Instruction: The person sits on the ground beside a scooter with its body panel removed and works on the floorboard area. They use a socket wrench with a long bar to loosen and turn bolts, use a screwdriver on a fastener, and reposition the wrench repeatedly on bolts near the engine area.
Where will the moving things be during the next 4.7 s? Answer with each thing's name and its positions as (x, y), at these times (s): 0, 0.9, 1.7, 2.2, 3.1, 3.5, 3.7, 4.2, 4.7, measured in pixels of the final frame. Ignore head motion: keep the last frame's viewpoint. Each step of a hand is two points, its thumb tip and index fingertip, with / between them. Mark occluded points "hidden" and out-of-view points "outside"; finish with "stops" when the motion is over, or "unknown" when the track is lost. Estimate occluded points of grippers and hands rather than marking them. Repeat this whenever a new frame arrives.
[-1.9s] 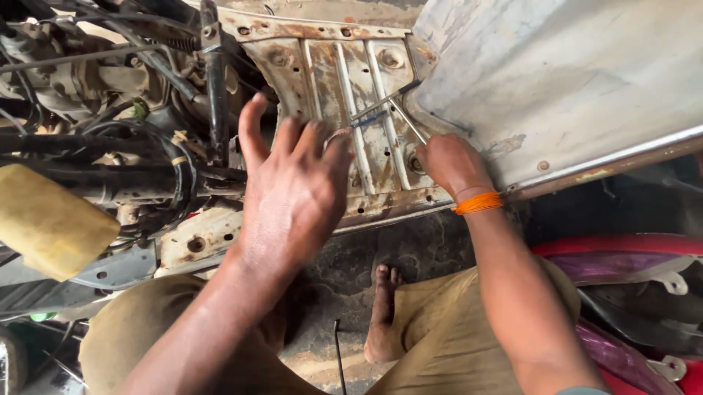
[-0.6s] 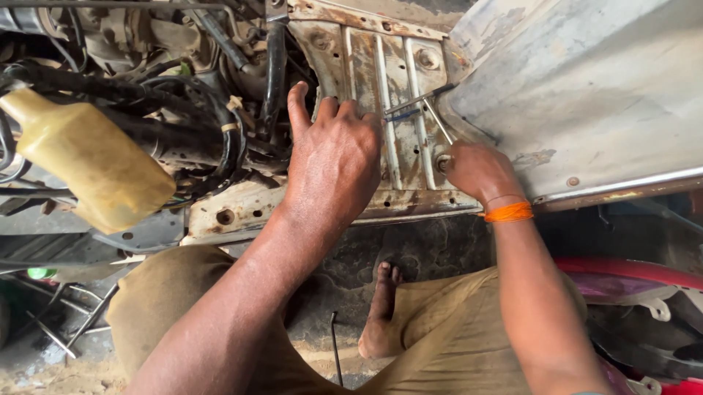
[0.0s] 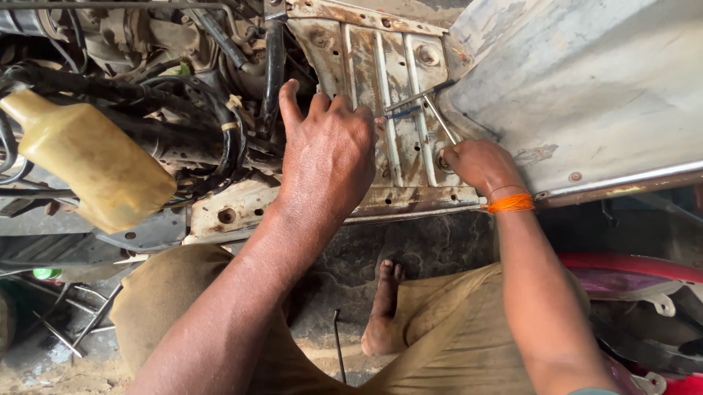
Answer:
left hand: (347, 142)/(349, 145) (339, 137)/(341, 148) (354, 137)/(339, 133) (355, 135)/(339, 134) (328, 139)/(334, 143) (299, 157)/(302, 154) (277, 171)/(277, 158) (271, 176)/(271, 156) (281, 167)/(277, 159)
right hand: (446, 152)/(457, 164) (447, 155)/(457, 160) (451, 155)/(457, 160) (445, 154)/(458, 156) (377, 182)/(379, 171) (322, 159)/(330, 151) (318, 157)/(312, 145) (306, 170)/(308, 157) (327, 159)/(324, 150)

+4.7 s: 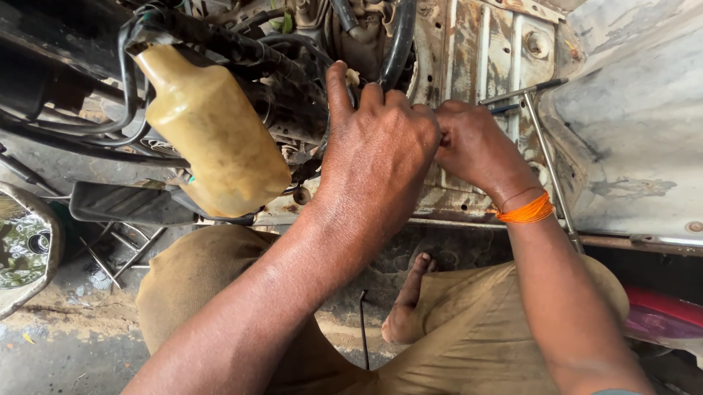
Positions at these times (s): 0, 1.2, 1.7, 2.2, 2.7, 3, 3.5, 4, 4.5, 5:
left hand: (398, 152)/(396, 142) (414, 144)/(402, 132) (393, 158)/(395, 141) (392, 158)/(398, 139) (396, 148)/(398, 135) (398, 138)/(405, 126) (423, 142)/(427, 133) (419, 145)/(421, 136) (437, 138)/(434, 124) (430, 145)/(432, 128)
right hand: (426, 145)/(426, 135) (427, 157)/(418, 143) (413, 162)/(414, 144) (409, 160)/(415, 136) (412, 148)/(426, 144) (410, 157)/(421, 145) (417, 137)/(405, 125) (401, 152)/(403, 160) (442, 129)/(434, 139) (434, 139)/(432, 146)

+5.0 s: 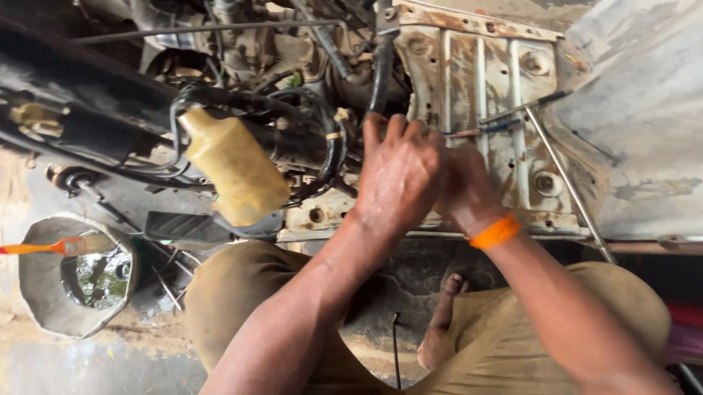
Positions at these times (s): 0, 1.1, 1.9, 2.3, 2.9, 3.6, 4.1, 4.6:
left hand: (425, 164)/(425, 150) (439, 173)/(437, 165) (433, 179)/(432, 168) (431, 178)/(430, 167) (426, 166)/(425, 149) (416, 154)/(416, 147) stops
right hand: (442, 159)/(441, 166) (431, 172)/(437, 171) (430, 172)/(438, 172) (430, 172)/(436, 170) (420, 174)/(425, 164) (415, 170)/(431, 167) (417, 170)/(425, 160) (417, 171)/(423, 166)

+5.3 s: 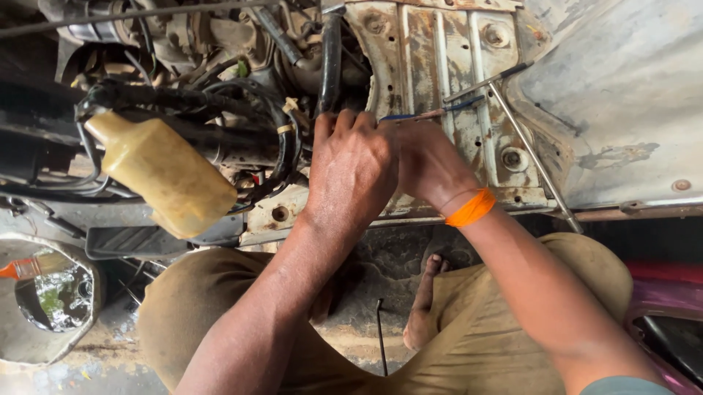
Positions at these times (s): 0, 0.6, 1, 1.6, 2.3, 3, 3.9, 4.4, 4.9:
left hand: (379, 150)/(377, 143) (374, 152)/(373, 146) (376, 149)/(375, 143) (373, 149)/(372, 139) (381, 139)/(367, 140) (384, 151)/(378, 144) (430, 170)/(411, 156) stops
right hand: (386, 159)/(389, 159) (384, 160)/(388, 155) (386, 158)/(389, 153) (387, 156)/(392, 143) (384, 159)/(402, 164) (383, 161)/(390, 158) (507, 154)/(511, 158) (504, 154)/(508, 147) (499, 149)/(504, 150)

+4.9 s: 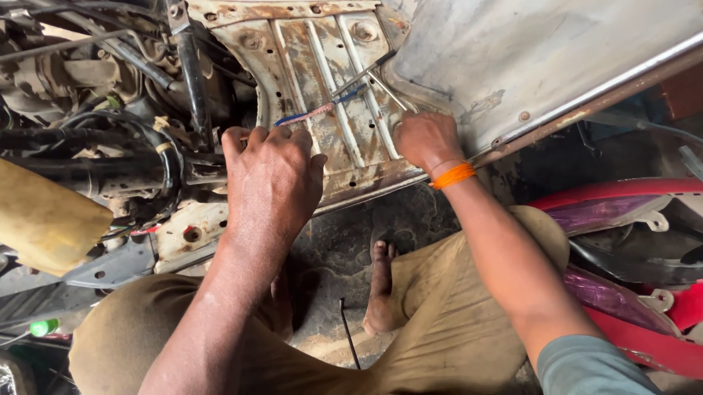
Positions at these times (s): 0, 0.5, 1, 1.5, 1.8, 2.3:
T-handle socket wrench: (402, 105) (402, 105) (402, 105) (399, 103) (402, 53) outside
left hand: (321, 160)/(299, 155) (314, 164)/(294, 155) (314, 165)/(293, 158) (314, 167)/(294, 159) (316, 168)/(296, 160) (324, 178)/(302, 164)
right hand: (403, 128)/(409, 128) (407, 130)/(411, 137) (410, 131)/(411, 137) (407, 115)/(414, 99) (413, 76)/(417, 77) outside

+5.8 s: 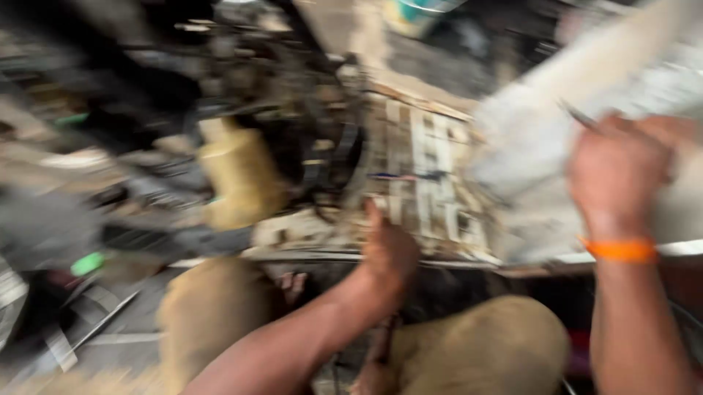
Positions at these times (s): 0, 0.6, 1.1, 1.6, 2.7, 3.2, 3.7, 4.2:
T-handle socket wrench: (577, 137) (581, 174) (582, 193) (561, 196) (624, 200) (582, 191) (616, 205) (608, 198)
left hand: (406, 270)/(398, 255) (411, 262)/(406, 242) (417, 271)/(412, 247) (416, 267)/(412, 250) (588, 209)/(566, 159) (615, 161)/(603, 158) (671, 151)/(664, 172) (672, 167)/(637, 144)
right hand: (649, 122)/(647, 140) (594, 134)/(595, 131) (606, 147)/(607, 172) (622, 142)/(633, 135) (641, 166)/(650, 141) outside outside outside

